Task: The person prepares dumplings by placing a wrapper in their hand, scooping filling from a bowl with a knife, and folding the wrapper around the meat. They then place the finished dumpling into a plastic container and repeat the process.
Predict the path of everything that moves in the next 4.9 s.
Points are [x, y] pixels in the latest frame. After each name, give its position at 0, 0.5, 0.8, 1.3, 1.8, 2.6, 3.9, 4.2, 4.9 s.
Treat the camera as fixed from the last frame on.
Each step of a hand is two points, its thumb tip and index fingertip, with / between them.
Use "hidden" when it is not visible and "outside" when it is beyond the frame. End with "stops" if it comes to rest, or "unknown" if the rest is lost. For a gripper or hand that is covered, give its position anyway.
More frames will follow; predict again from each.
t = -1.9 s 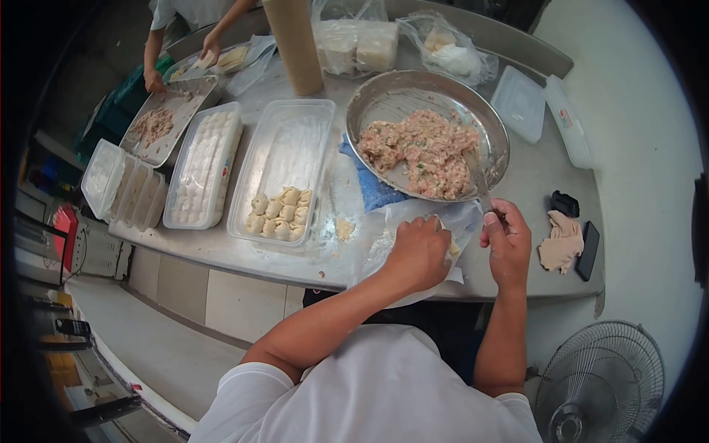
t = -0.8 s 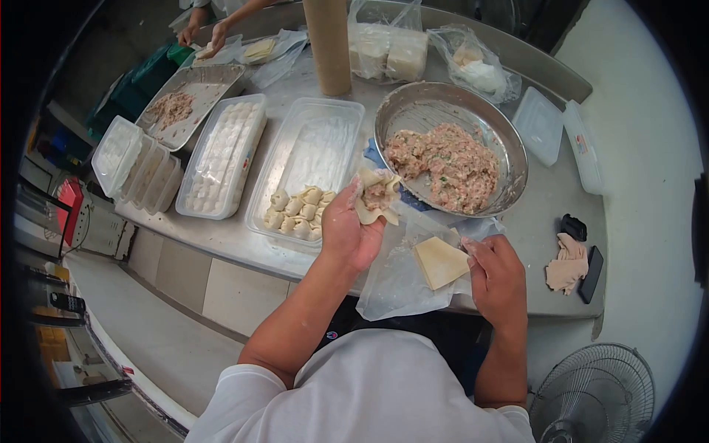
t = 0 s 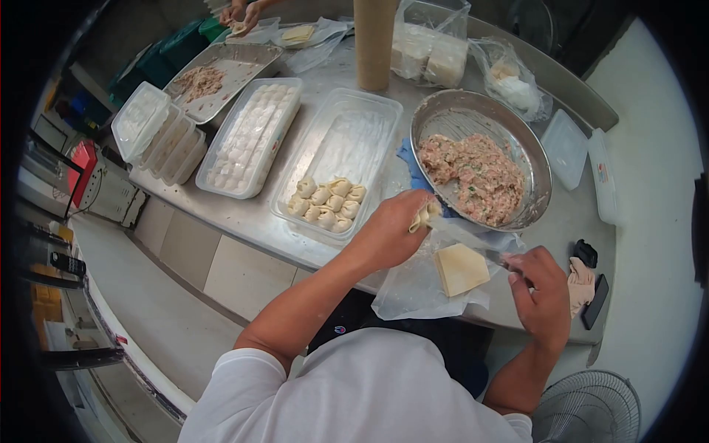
metal knife: [474, 244] [506, 214] [445, 197] [381, 173] [437, 172] [465, 184] [469, 209] [506, 214] [464, 232]
dumpling wrapper: [423, 216] [444, 229] [344, 183] [330, 178] stops
dumpling wrapper: hidden hidden hidden hidden hidden [460, 237] [429, 189] [416, 184] [419, 208]
left hand: [430, 226]/[432, 205] [453, 220]/[459, 201] [343, 190]/[349, 175] [320, 176]/[336, 168] [332, 182]/[351, 162] [448, 225]/[454, 226] [397, 166]/[424, 159] [384, 157]/[412, 151] [442, 226]/[436, 187]
right hand: [515, 275]/[512, 257] [456, 232]/[449, 222] [402, 243]/[402, 224] [353, 218]/[366, 203] [469, 204]/[459, 186] [483, 197]/[479, 187] [506, 244]/[499, 225] [539, 227]/[532, 214] [498, 260]/[491, 242]

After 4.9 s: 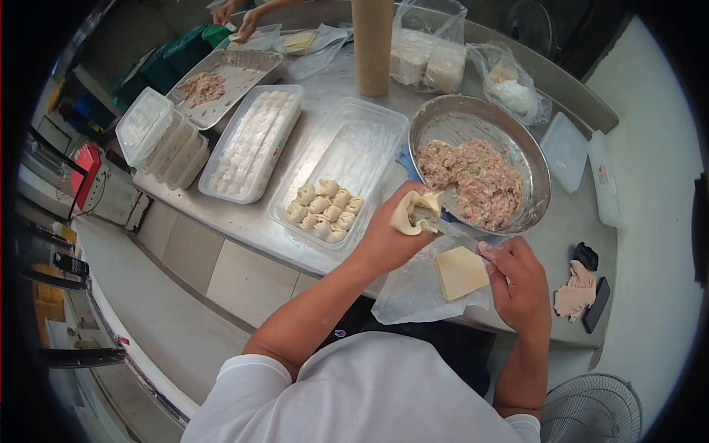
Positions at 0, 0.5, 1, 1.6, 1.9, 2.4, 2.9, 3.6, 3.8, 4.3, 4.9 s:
metal knife: [461, 236] [494, 238] [439, 195] [346, 167] [381, 160] [431, 183] [475, 211] [487, 213] [501, 209] [488, 229] [460, 240]
dumpling wrapper: [415, 213] [419, 217] [370, 236] [305, 185] [308, 185] [313, 185] stops
dumpling wrapper: hidden hidden hidden hidden hidden hidden hidden hidden [480, 274] [437, 220] [428, 216]
left hand: [439, 230]/[432, 192] [442, 208]/[444, 212] [370, 238]/[390, 219] [302, 185]/[328, 172] [303, 187]/[331, 175] [326, 189]/[356, 166] [462, 289]/[469, 275] [476, 282]/[479, 264] [474, 272]/[475, 258] [419, 193]/[441, 192] [407, 186]/[432, 184]
right hand: [495, 264]/[487, 245] [451, 260]/[453, 253] [396, 223]/[396, 213] [352, 210]/[357, 204] [366, 202]/[370, 200] [442, 207]/[435, 188] [502, 221]/[498, 218] [510, 221]/[508, 215] [518, 223]/[518, 213] [514, 261]/[513, 246] [494, 269]/[490, 255]

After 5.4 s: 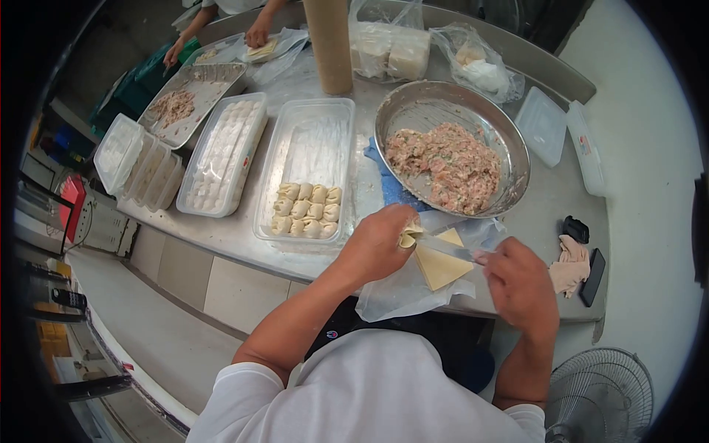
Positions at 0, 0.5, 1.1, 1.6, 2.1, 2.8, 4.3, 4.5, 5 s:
metal knife: [449, 248] [470, 206] [439, 193] [377, 195] [356, 174] [456, 186] [477, 200] [486, 212] [480, 236]
dumpling wrapper: [410, 235] [401, 227] [333, 177] [338, 182] stops
left hand: [413, 236]/[412, 215] [406, 210]/[427, 210] [324, 177]/[332, 166] [302, 180]/[313, 168] [302, 182]/[311, 174] [447, 281]/[452, 265] [458, 267]/[461, 253] [459, 265]/[462, 253] [458, 251]/[457, 241]
right hand: [493, 269]/[485, 257] [413, 236]/[408, 224] [404, 241]/[403, 229] [353, 229]/[366, 203] [368, 214]/[373, 191] [484, 191]/[480, 187] [490, 210]/[489, 202] [492, 240]/[495, 223] [469, 261]/[480, 245]

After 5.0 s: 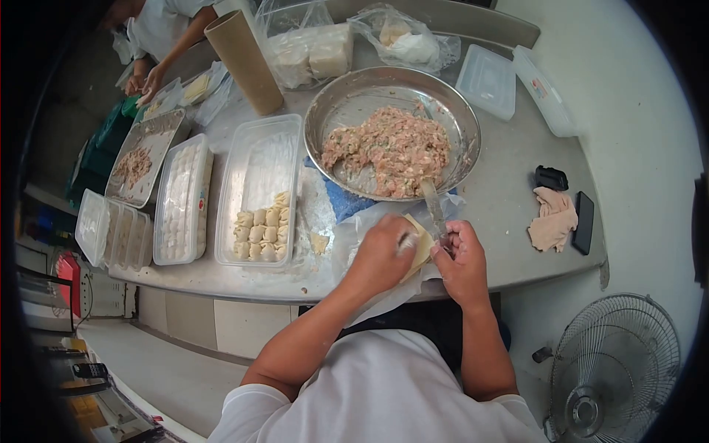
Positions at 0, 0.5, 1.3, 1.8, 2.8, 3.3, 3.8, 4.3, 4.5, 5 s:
metal knife: [436, 215] [381, 216] [377, 223] [433, 215] [409, 193] [411, 228] [395, 253] [424, 220] [418, 226] [440, 227]
dumpling wrapper: [414, 244] [329, 211] [330, 198] [318, 210] [350, 220] [355, 224] [354, 230] [265, 191] [270, 198] [272, 200]
left hand: [414, 238]/[411, 227] [297, 193]/[326, 181] [326, 209]/[332, 190] [336, 197]/[325, 197] [348, 229]/[346, 198] [350, 233]/[347, 211] [356, 241]/[352, 212] [259, 193]/[261, 181] [262, 205]/[272, 184] [263, 202]/[270, 188]
right hand: [431, 244]/[439, 225] [423, 244]/[412, 227] [423, 246]/[408, 226] [429, 236]/[431, 227] [366, 230]/[373, 213] [380, 236]/[385, 211] [390, 246]/[377, 223] [403, 233]/[405, 216] [421, 242]/[426, 229] [440, 246]/[443, 231]

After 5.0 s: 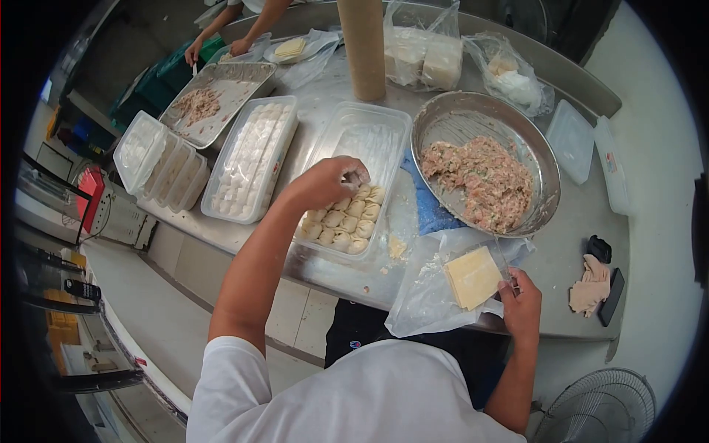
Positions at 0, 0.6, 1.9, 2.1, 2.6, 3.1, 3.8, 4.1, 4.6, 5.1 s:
metal knife: [505, 266] [494, 187] [473, 224] [475, 238] [507, 210] [464, 230] [521, 269] [517, 227] [496, 222] [512, 211]
dumpling wrapper: hidden hidden [436, 214] [432, 212] [429, 206] [435, 211] [440, 229] [448, 241] [351, 188] [343, 186]
left hand: [350, 188]/[361, 176] [369, 193]/[381, 176] [411, 189]/[441, 183] [411, 187]/[438, 183] [403, 179]/[427, 169] [409, 180]/[439, 177] [455, 232]/[444, 227] [465, 232]/[477, 225] [351, 190]/[360, 182] [329, 186]/[352, 174]
right hand: [501, 283]/[506, 270] [526, 215]/[519, 202] [520, 255]/[510, 236] [518, 271]/[507, 251] [543, 235]/[535, 214] [503, 261]/[494, 240] [513, 279]/[514, 264] [460, 256]/[454, 243] [450, 265]/[448, 246] [509, 258]/[507, 239]

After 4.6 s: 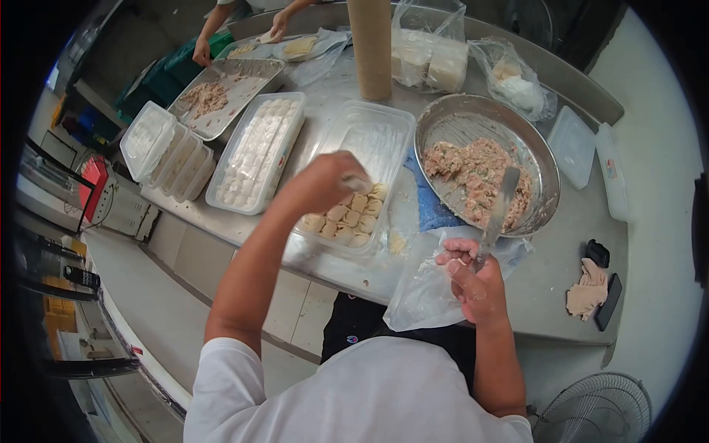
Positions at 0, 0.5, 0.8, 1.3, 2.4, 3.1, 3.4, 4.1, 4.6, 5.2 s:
metal knife: [495, 219] [510, 211] [478, 179] [486, 199] [473, 229] [494, 204] [536, 225] [480, 253] [497, 214] [450, 215]
dumpling wrapper: hidden hidden hidden hidden [439, 214] [425, 200] [415, 197] [440, 223] [450, 239] [356, 191]
left hand: [355, 184]/[363, 178] [333, 180]/[356, 170] [346, 184]/[373, 164] [458, 297]/[472, 284] [425, 200]/[446, 189] [404, 179]/[421, 170] [390, 174]/[413, 164] [442, 233]/[442, 204] [471, 230]/[475, 218] [352, 194]/[360, 184]
right hand: [449, 260]/[447, 242] [507, 256]/[506, 238] [517, 214]/[509, 199] [515, 209]/[507, 203] [509, 257]/[504, 240] [528, 236]/[522, 220] [545, 236]/[538, 224] [511, 278]/[502, 257] [457, 257]/[457, 247] [438, 263]/[437, 247]

